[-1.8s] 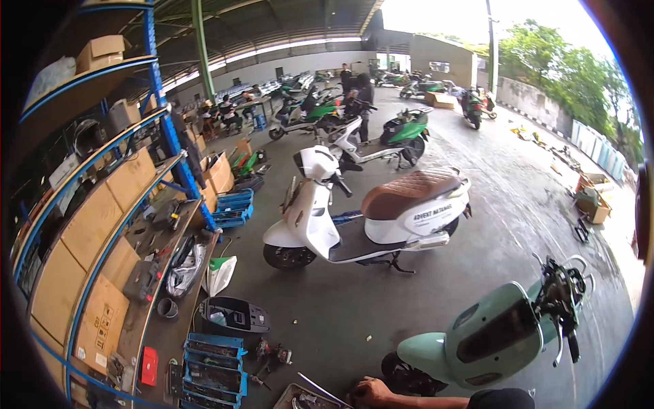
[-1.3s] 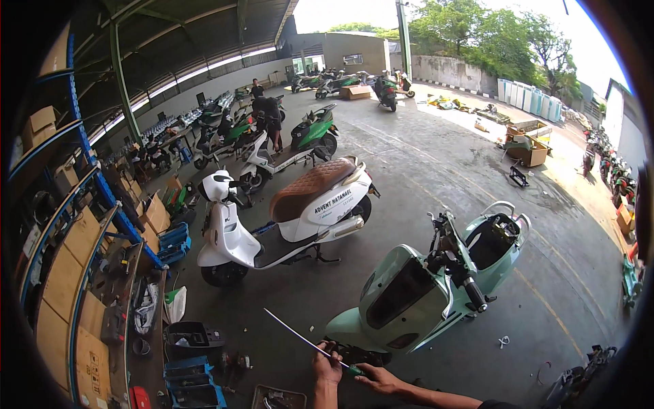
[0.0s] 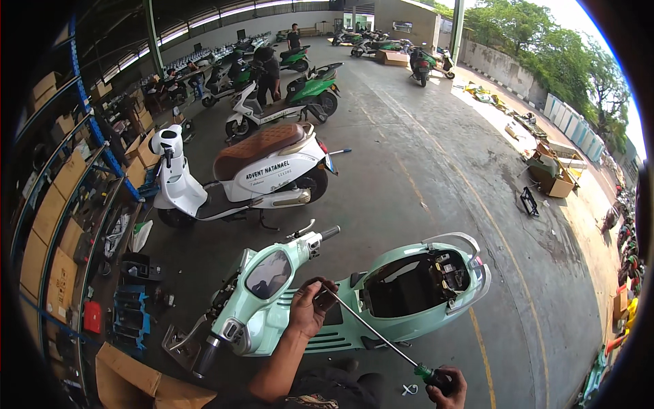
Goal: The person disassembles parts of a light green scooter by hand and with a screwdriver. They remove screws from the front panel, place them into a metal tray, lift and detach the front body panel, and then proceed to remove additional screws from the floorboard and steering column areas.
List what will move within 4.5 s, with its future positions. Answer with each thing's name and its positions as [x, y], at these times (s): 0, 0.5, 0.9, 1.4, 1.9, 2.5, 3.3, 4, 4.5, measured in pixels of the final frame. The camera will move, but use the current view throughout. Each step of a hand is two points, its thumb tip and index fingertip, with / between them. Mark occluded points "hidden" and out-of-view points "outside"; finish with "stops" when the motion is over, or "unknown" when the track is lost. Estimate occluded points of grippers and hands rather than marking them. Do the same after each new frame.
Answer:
long screwdriver with green and black handle: [386, 342] [387, 311] [358, 305] [330, 290] [315, 283] [299, 276] [313, 274] [328, 276] [333, 267]
small metal screws: hidden hidden [296, 301] [263, 278] [254, 265] [252, 261] hidden hidden hidden
left hand: [315, 284]/[320, 281] [316, 298]/[322, 295] [293, 294]/[296, 291] [260, 279]/[263, 275] [255, 271]/[256, 263] [254, 269]/[256, 262] [281, 275]/[280, 273] [315, 279]/[312, 278] [324, 264]/[324, 264]
right hand: [428, 385]/[436, 367] [432, 302]/[427, 309] [401, 301]/[397, 298] [367, 282]/[362, 282] [349, 280]/[346, 271] [333, 277]/[331, 264] [331, 270]/[330, 265] [336, 257]/[343, 274] [332, 250]/[335, 262]

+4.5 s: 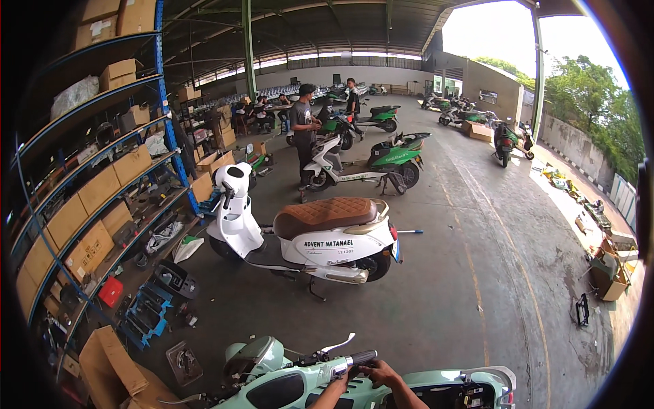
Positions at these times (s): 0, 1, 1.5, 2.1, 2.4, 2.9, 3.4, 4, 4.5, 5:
long screwdriver with green and black handle: [360, 371] [363, 365] [365, 361] [371, 367] [376, 369] [361, 368] [358, 367] [367, 362] [366, 368] [360, 368]
left hand: [353, 362]/[353, 362] [354, 363]/[355, 363] [354, 358]/[355, 359] [357, 362]/[356, 362] [361, 363]/[359, 360] [356, 363]/[357, 361] [357, 360]/[359, 359] [346, 352]/[350, 352] [345, 352]/[349, 351] [315, 361]/[322, 358]
right hand: [364, 360]/[364, 369] [369, 358]/[366, 364] [370, 355]/[370, 365] [376, 358]/[374, 375] [378, 358]/[375, 373] [368, 360]/[370, 375] [388, 337]/[387, 338] [394, 324]/[392, 320] [367, 365]/[369, 371] [360, 367]/[360, 363]

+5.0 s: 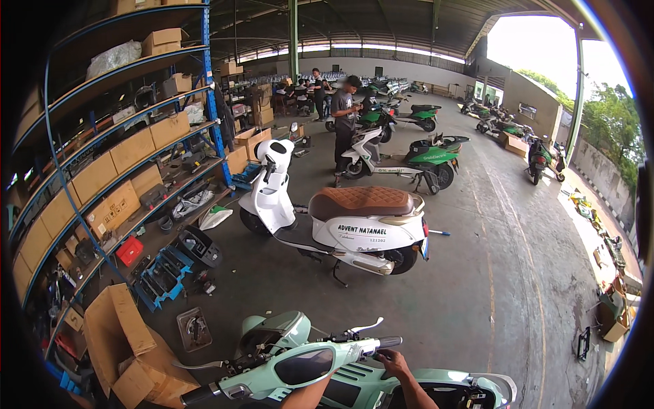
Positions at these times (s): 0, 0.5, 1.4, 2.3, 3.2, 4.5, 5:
long screwdriver with green and black handle: [378, 356] [377, 361] [385, 361] hidden hidden outside outside
light green scooter handlebar: [305, 368] [305, 368] [305, 369] [307, 366] [318, 363] [297, 363] [297, 363]
left hand: [336, 343]/[343, 341] [307, 351]/[316, 347] [204, 405]/[194, 388] [211, 393]/[205, 382] [225, 391]/[221, 378] [300, 394]/[297, 392] [311, 398]/[311, 393]
right hand: [379, 355]/[379, 351] [376, 355]/[377, 354] [375, 350]/[375, 357] [370, 352]/[368, 348] [391, 346]/[389, 343] outside outside

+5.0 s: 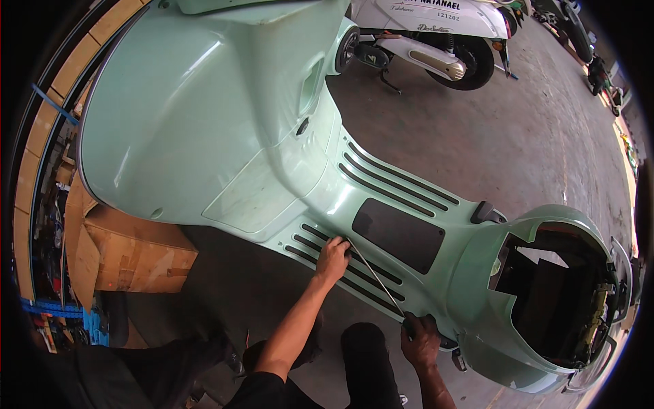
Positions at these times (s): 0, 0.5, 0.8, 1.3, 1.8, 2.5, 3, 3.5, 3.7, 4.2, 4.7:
long screwdriver with green and black handle: [384, 288] [384, 270] [380, 277] [357, 277] [350, 284] [319, 310] [317, 314] [321, 324] [305, 327] [322, 308] [333, 317]
small metal screws: hidden hidden hidden hidden hidden hidden hidden hidden hidden [279, 297] [262, 293]
scooter key with black head: [365, 52] [365, 52] [365, 52] [364, 52] [332, 132] [313, 132] [322, 136] hidden hidden hidden hidden
light green glove box lid: [274, 186] [274, 186] [274, 186] [274, 186] [274, 186] [274, 186] [269, 182] [363, 185] stops
left hand: [349, 253]/[350, 243] [350, 243]/[345, 233] [323, 258]/[320, 252] [343, 277]/[345, 284] [356, 273]/[336, 272] [291, 292]/[306, 300] [292, 299]/[309, 307] [282, 308]/[304, 316] [247, 309]/[273, 318] [268, 285]/[277, 282] [254, 273]/[254, 264]
right hand: [406, 326]/[409, 312] [408, 310]/[413, 294] [398, 300]/[404, 277] [358, 48]/[364, 37] [342, 136]/[343, 129] [320, 131]/[315, 132] [333, 126]/[325, 142] [405, 217]/[407, 201] [371, 309]/[372, 286] [376, 338]/[369, 322] [391, 349]/[383, 335]

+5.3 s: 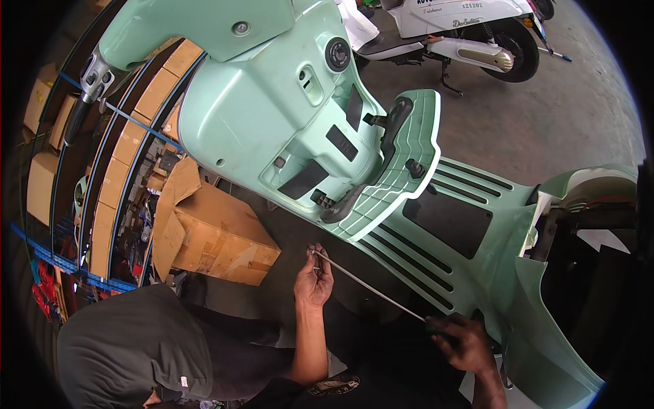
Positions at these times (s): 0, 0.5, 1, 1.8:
long screwdriver with green and black handle: [386, 298] [381, 286] [365, 267] [311, 218]
small metal screws: [317, 264] [310, 254] [289, 211] [273, 200]
left hand: [306, 254]/[309, 248] [302, 245]/[301, 237] [279, 202]/[287, 195] [269, 190]/[275, 184]
right hand: [435, 338]/[430, 321] [433, 327]/[425, 311] [413, 325]/[416, 305] [353, 266]/[344, 231]

